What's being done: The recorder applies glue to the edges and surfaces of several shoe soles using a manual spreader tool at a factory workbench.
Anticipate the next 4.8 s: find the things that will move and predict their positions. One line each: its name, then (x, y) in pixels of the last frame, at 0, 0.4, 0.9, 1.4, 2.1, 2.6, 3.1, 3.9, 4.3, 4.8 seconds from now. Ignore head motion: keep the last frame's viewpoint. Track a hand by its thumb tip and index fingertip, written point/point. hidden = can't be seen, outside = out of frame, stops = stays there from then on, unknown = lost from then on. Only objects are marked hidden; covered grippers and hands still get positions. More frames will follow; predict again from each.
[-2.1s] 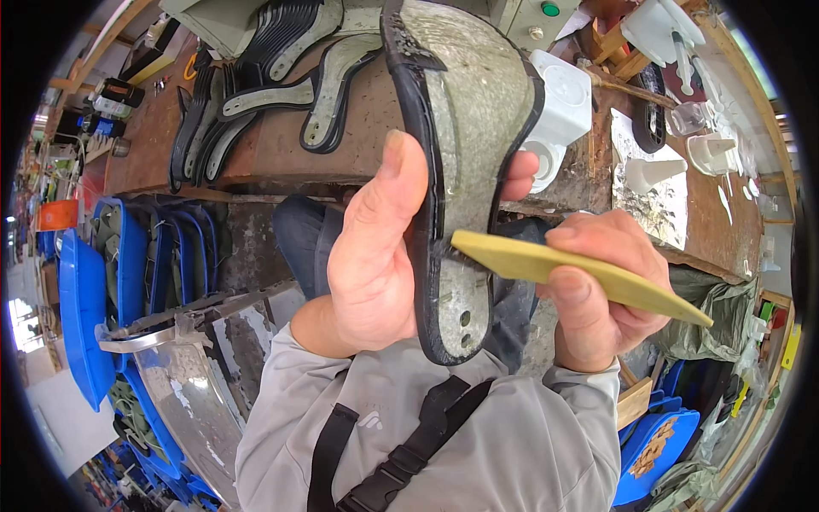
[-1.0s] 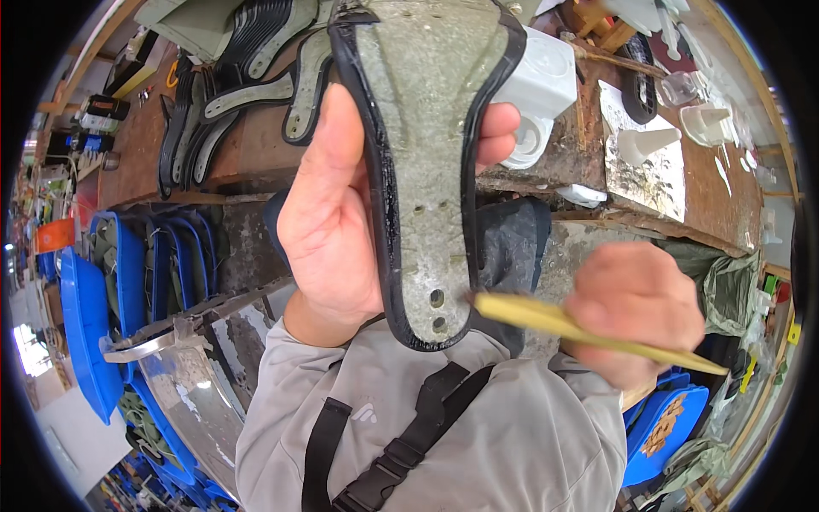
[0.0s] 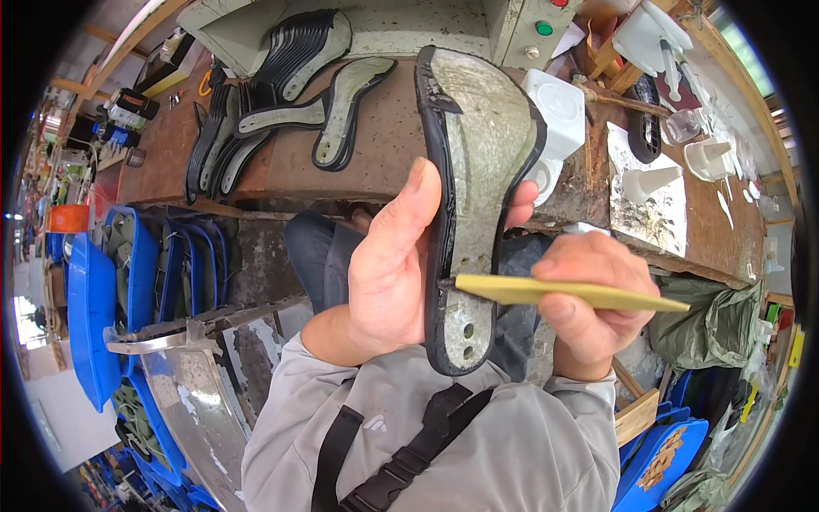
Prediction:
yellow glue brush: (563, 293) (559, 294) (585, 375) (526, 368) (612, 321) (657, 242) (641, 236) (648, 250) (650, 245) (654, 238)
black-edged grey shoe sole: (473, 198) (476, 203) (462, 184) (437, 169) (471, 171) (465, 212) (483, 194) (491, 191) outside outside
left hand: (410, 166)/(498, 148) (416, 162)/(500, 145) (379, 138)/(477, 114) (357, 129)/(440, 90) (392, 240)/(478, 237) (375, 188)/(485, 169) (392, 199)/(497, 162) (398, 195)/(505, 162) outside unknown
right hand: (539, 295)/(551, 260) (533, 314)/(547, 273) (560, 379)/(576, 357) (522, 365)/(529, 359) (597, 325)/(612, 289) (678, 246)/(665, 215) (660, 237)/(648, 212) (658, 251)/(645, 228) (656, 243)/(650, 228) (658, 236)/(652, 227)

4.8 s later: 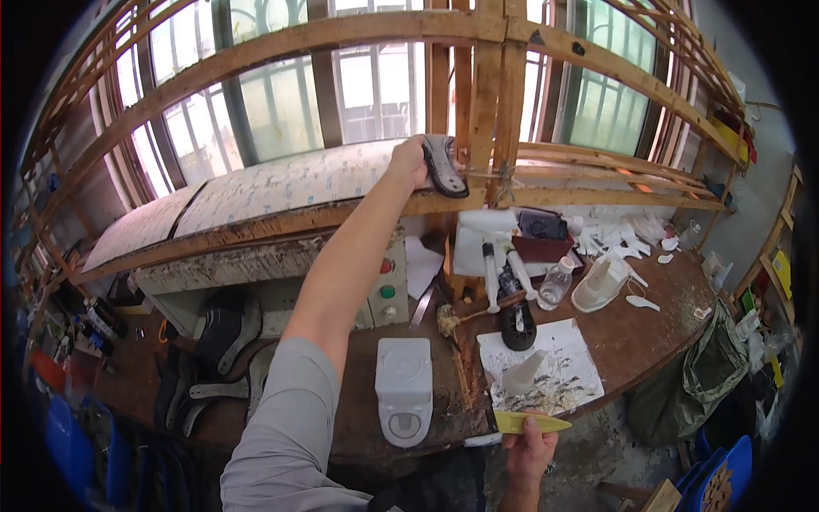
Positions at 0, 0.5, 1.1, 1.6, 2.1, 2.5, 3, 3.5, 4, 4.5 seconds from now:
yellow glue brush: (529, 422) (467, 413) (442, 424) (428, 429) (433, 421) (437, 433) (383, 470) (376, 501) outside outside
black-edged grey shoe sole: (260, 374) (260, 374) (273, 370) (321, 399) (293, 429) (327, 457) (339, 489) (337, 500) stops
left hand: (419, 133)/(438, 135) (262, 373)/(254, 374) (275, 389)/(264, 372) (312, 428)/(308, 402) (329, 435)/(301, 399) (349, 457)/(311, 440) (352, 499)/(327, 487) (348, 504)/outside outside (353, 510)/outside
right hand: (530, 419)/(524, 414) (467, 412)/(465, 399) (435, 423)/(436, 415) (420, 429)/(420, 421) (428, 417)/(428, 414) (434, 429)/(432, 424) (374, 468)/(378, 451) (365, 499)/(371, 484) outside/(369, 511) outside

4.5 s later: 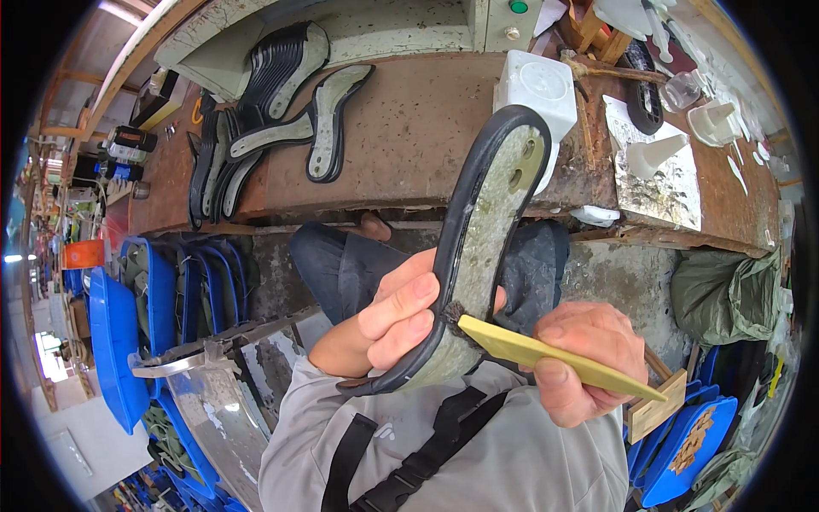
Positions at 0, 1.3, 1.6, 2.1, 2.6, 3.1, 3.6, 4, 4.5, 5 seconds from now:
yellow glue brush: (554, 358) (568, 326) (589, 284) (572, 282) (551, 179) (568, 193) (535, 286) (513, 330) (490, 361) (554, 179)
black-edged grey shoe sole: (473, 266) (477, 253) (473, 263) (466, 227) (419, 199) (436, 188) (453, 212) (454, 243) (457, 235) (412, 200)
left hand: (487, 288)/(432, 295) (426, 295)/(433, 214) (450, 322)/(474, 271) (423, 253)/(459, 216) (455, 201)/(414, 160) (473, 179)/(421, 156) (506, 203)/(431, 190) (497, 215)/(431, 193) (489, 202)/(450, 161) (449, 190)/(408, 152)
right hand: (533, 356)/(549, 328) (546, 330)/(559, 300) (554, 285)/(574, 251) (546, 285)/(549, 255) (544, 176)/(544, 168) (568, 183)/(560, 177) (518, 290)/(529, 260) (496, 336)/(511, 304) (493, 358)/(495, 332) (547, 175)/(548, 168)

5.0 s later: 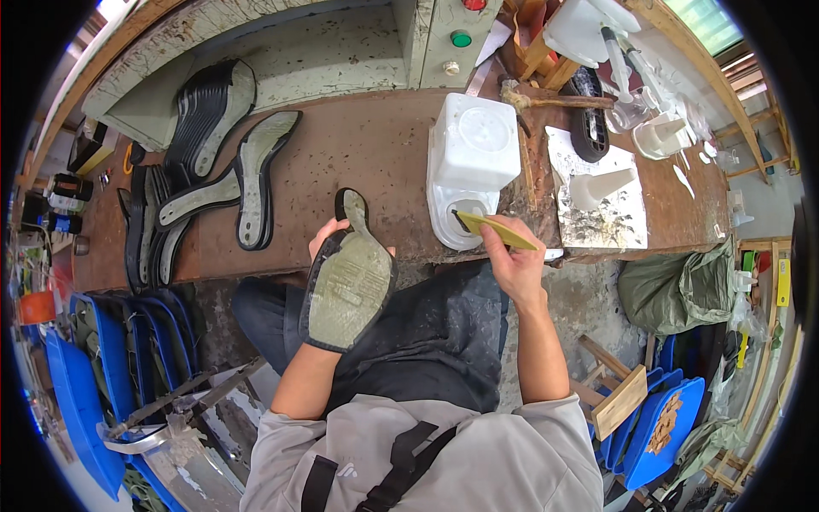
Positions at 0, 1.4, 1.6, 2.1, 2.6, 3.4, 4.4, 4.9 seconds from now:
yellow glue brush: (495, 230) (449, 462) (461, 465) (492, 468) (492, 433) (499, 401) (523, 455) (520, 430)
black-edged grey shoe sole: (348, 271) (401, 337) (413, 348) (436, 381) (420, 332) (428, 373) (415, 351) (377, 359)
left hand: (385, 257)/(340, 219) (426, 293)/(378, 268) (430, 317)/(404, 282) (459, 399)/(454, 333) (430, 326)/(407, 266) (459, 415)/(466, 368) (439, 422)/(463, 371) (435, 401)/(427, 298)
right hand: (488, 227)/(489, 219) (431, 460)/(438, 448) (440, 460)/(448, 452) (465, 458)/(471, 459) (473, 448)/(480, 435) (491, 419)/(496, 381) (514, 476)/(509, 459) (530, 432)/(531, 415)

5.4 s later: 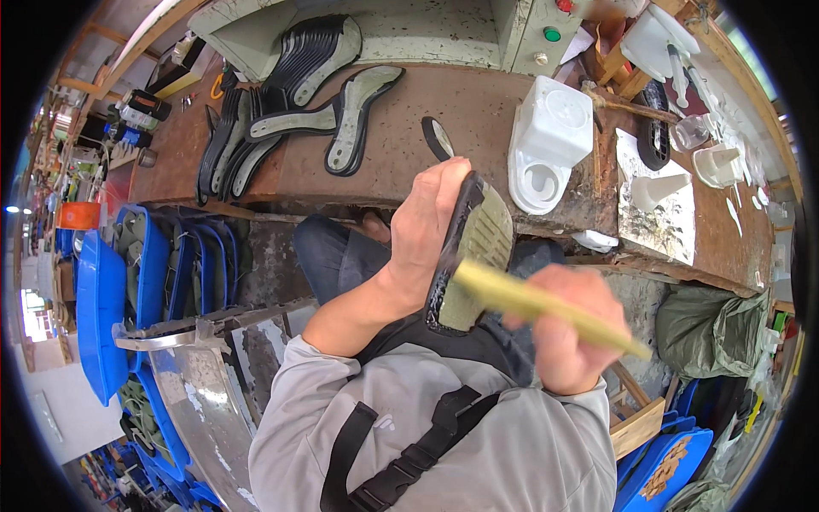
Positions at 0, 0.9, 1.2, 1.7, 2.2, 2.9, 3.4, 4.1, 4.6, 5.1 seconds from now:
yellow glue brush: (548, 307) (600, 286) (585, 203) (559, 203) (573, 206) (569, 270) (556, 304) (592, 266) (599, 200) (560, 202)
black-edged grey shoe sole: (473, 243) (455, 227) (434, 200) (433, 199) (484, 204) (496, 223) (495, 226) (490, 223) (446, 205) (447, 193)
left hand: (487, 212)/(464, 164) (500, 316)/(530, 218) (407, 203)/(448, 185) (397, 188)/(445, 184) (446, 222)/(494, 225) (448, 247)/(509, 249) (443, 212)/(513, 212) (435, 229)/(512, 222) (401, 185)/(463, 178) (415, 178)/(459, 172)
right hand: (537, 323)/(528, 306) (575, 298)/(588, 281) (583, 203)/(582, 195) (549, 200)/(550, 195) (576, 198)/(573, 187) (550, 275)/(571, 246) (535, 307)/(558, 281) (583, 271)/(588, 243) (594, 200)/(594, 188) (554, 196)/(553, 192)

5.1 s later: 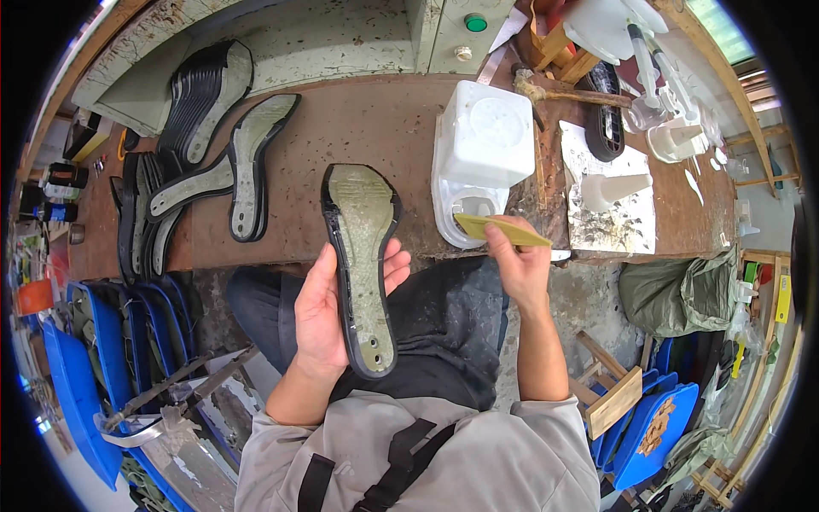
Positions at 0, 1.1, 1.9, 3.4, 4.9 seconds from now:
yellow glue brush: (502, 232) (476, 447) (461, 510) (520, 469) (590, 337)
black-edged grey shoe sole: (362, 260) (382, 366) (382, 387) (334, 374) (383, 331)
left hand: (322, 250)/(373, 228) (315, 356)/(422, 317) (320, 340)/(422, 331) (219, 356)/(331, 274) (334, 422)/(398, 375)
right hand: (494, 226)/(492, 220) (457, 445)/(465, 428) (454, 496)/(445, 496) (498, 457)/(496, 451) (559, 358)/(556, 325)

